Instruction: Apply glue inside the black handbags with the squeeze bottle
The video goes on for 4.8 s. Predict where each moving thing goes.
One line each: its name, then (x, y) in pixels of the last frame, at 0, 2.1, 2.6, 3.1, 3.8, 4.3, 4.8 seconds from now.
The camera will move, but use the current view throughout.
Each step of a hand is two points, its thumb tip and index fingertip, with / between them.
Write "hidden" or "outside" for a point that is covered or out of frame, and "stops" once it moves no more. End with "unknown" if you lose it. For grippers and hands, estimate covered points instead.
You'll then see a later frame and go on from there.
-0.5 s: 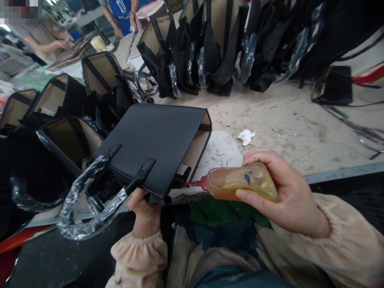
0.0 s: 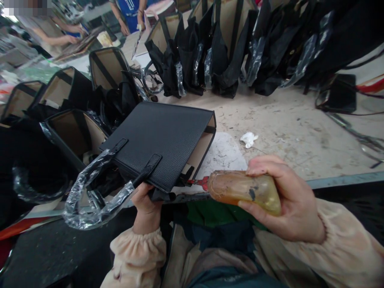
amber glue squeeze bottle with red nozzle: (241, 189) (243, 156) (238, 162) (241, 151) (236, 153) (237, 150) (238, 146)
left hand: (151, 179)/(152, 188) (157, 181)/(155, 186) (158, 180)/(156, 185) (165, 182)/(161, 184) (168, 183)/(166, 184) stops
right hand: (240, 200)/(249, 176) (243, 159)/(255, 143) (242, 160)/(248, 149) (239, 152)/(251, 141) (237, 154)/(246, 143) (235, 152)/(246, 139) (237, 147)/(248, 138)

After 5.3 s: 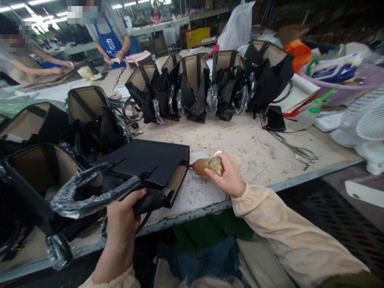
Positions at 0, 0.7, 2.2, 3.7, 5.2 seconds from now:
black leather handbag: (144, 168) (161, 155) (180, 134) (180, 132) (176, 136)
amber glue squeeze bottle with red nozzle: (208, 166) (208, 163) (222, 154) (222, 154) (219, 160)
left hand: (145, 185)/(138, 181) (156, 149)/(153, 145) (181, 122)/(178, 119) (184, 120)/(180, 117) (180, 124)/(174, 120)
right hand: (206, 169)/(212, 159) (207, 166)/(212, 156) (222, 155)/(230, 147) (224, 152)/(232, 145) (222, 167)/(226, 156)

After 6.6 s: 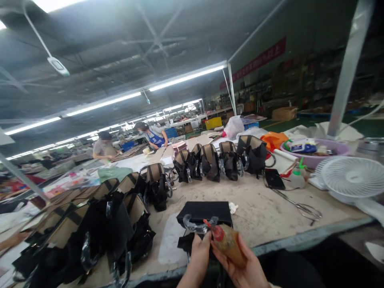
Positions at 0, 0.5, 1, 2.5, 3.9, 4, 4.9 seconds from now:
black leather handbag: (203, 221) (202, 221) (204, 215) (185, 210) hidden hidden (184, 208)
amber glue squeeze bottle with red nozzle: (228, 244) (228, 229) (224, 221) (237, 201) (225, 201) stops
left hand: (209, 229)/(212, 225) (204, 249)/(202, 220) (207, 228)/(210, 217) (178, 193)/(179, 192) unknown
right hand: (236, 234)/(220, 233) (232, 221)/(225, 220) (230, 216)/(221, 212) (238, 210)/(243, 199) (230, 207)/(229, 203) stops

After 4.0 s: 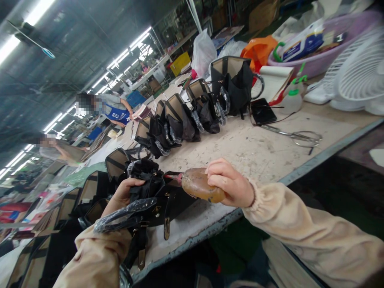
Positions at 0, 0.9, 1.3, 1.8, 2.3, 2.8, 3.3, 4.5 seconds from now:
black leather handbag: hidden (160, 198) (160, 197) (161, 198) (161, 197) (163, 195) (164, 193) (169, 192)
amber glue squeeze bottle with red nozzle: (201, 185) (203, 183) (206, 181) (204, 180) (204, 179) (206, 178) (207, 177) (212, 171)
right hand: (211, 191)/(208, 188) (211, 190)/(210, 186) (212, 189)/(212, 184) (211, 188)/(211, 182) (211, 188)/(211, 181) (214, 184)/(213, 178) (214, 183)/(213, 178) (218, 178)/(218, 170)

